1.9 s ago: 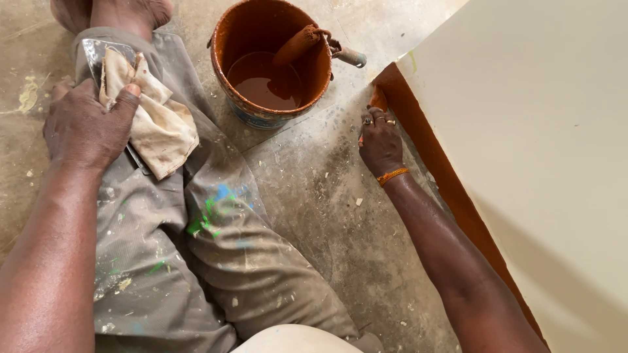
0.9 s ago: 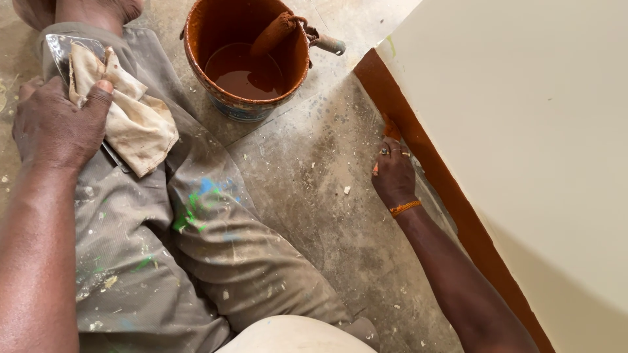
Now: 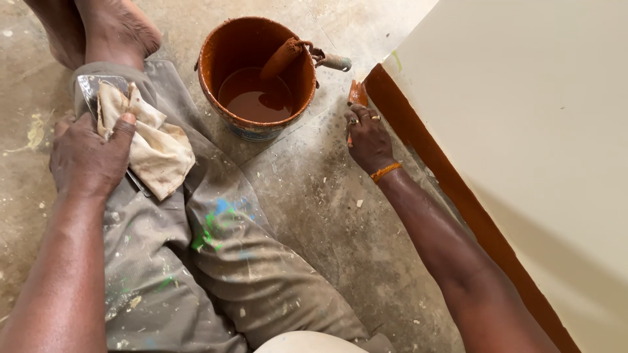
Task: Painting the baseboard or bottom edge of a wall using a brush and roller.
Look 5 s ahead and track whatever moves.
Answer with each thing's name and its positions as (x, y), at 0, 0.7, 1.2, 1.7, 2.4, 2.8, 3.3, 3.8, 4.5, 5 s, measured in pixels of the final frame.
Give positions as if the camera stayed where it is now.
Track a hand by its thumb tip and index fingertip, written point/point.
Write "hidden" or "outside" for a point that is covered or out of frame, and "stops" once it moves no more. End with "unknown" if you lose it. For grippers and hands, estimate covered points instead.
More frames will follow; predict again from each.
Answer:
small paintbrush: (357, 102) (368, 111) (388, 133) (406, 154) (429, 193) (399, 165) (410, 181) (407, 177) (430, 194) (415, 202)
left hand: (134, 117)/(110, 122) (137, 118)/(110, 123) (137, 118)/(113, 124) (138, 116)/(112, 127) (132, 119)/(109, 127) (131, 123)/(103, 132) (130, 122)/(102, 128) (128, 124)/(100, 127) (129, 117)/(104, 121) (128, 118)/(111, 105)
right hand: (350, 127)/(348, 114) (351, 139)/(357, 118) (373, 160)/(377, 146) (394, 179)/(394, 166) (414, 210)/(417, 198) (389, 188)/(392, 178) (400, 205)/(403, 194) (398, 195)/(406, 181) (418, 214)/(423, 202) (406, 228)/(408, 217)

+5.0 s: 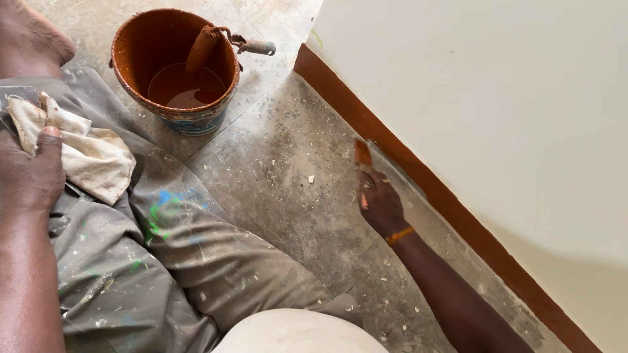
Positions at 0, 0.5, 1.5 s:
small paintbrush: (364, 162) (387, 171) (399, 180)
left hand: (54, 127)/(33, 118) (54, 127)/(39, 122) (54, 126)/(56, 125)
right hand: (361, 188)/(361, 178) (380, 192)/(383, 180) (389, 198)/(392, 188)

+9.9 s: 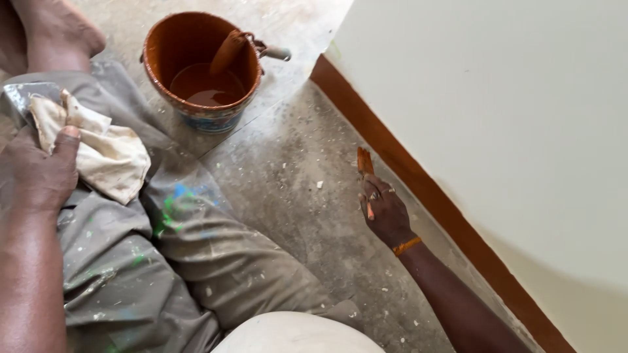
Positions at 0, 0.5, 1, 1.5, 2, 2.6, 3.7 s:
small paintbrush: (366, 170) (327, 92) (386, 143) (355, 130) (381, 151) (317, 84) (390, 161)
cream rag and metal scraper: (86, 143) (97, 140) (86, 135) (98, 150) (104, 144) (96, 142) (97, 151)
left hand: (75, 127)/(57, 121) (87, 130)/(62, 122) (71, 122)/(51, 114) (84, 137)/(55, 143) (87, 136)/(53, 134) (84, 128)/(61, 125) (69, 135)/(78, 133)
right hand: (360, 195)/(363, 182) (319, 122)/(322, 107) (377, 172)/(388, 155) (351, 160)/(356, 145) (376, 173)/(383, 157) (309, 113)/(312, 99) (381, 187)/(389, 176)

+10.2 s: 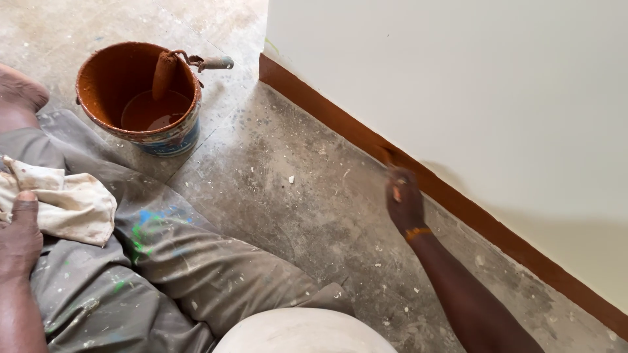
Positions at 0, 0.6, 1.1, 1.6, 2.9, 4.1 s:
small paintbrush: (391, 164) (253, 118) (264, 101) (88, 95) (27, 70) (27, 70)
paint bucket with small roller: (140, 97) (140, 97) (140, 97) (140, 97) (140, 97) (166, 80)
cream rag and metal scraper: (59, 199) (68, 223) (65, 228) (76, 226) (89, 224) (87, 214)
left hand: (30, 194)/(22, 197) (50, 215)/(27, 213) (45, 224)/(18, 218) (55, 221)/(22, 217) (64, 220)/(37, 219) (59, 212)/(40, 209)
right hand: (389, 183)/(389, 177) (268, 144)/(265, 135) (279, 117)/(278, 113) (106, 69)/(123, 83) (134, 123)/(149, 129) (157, 115)/(165, 119)

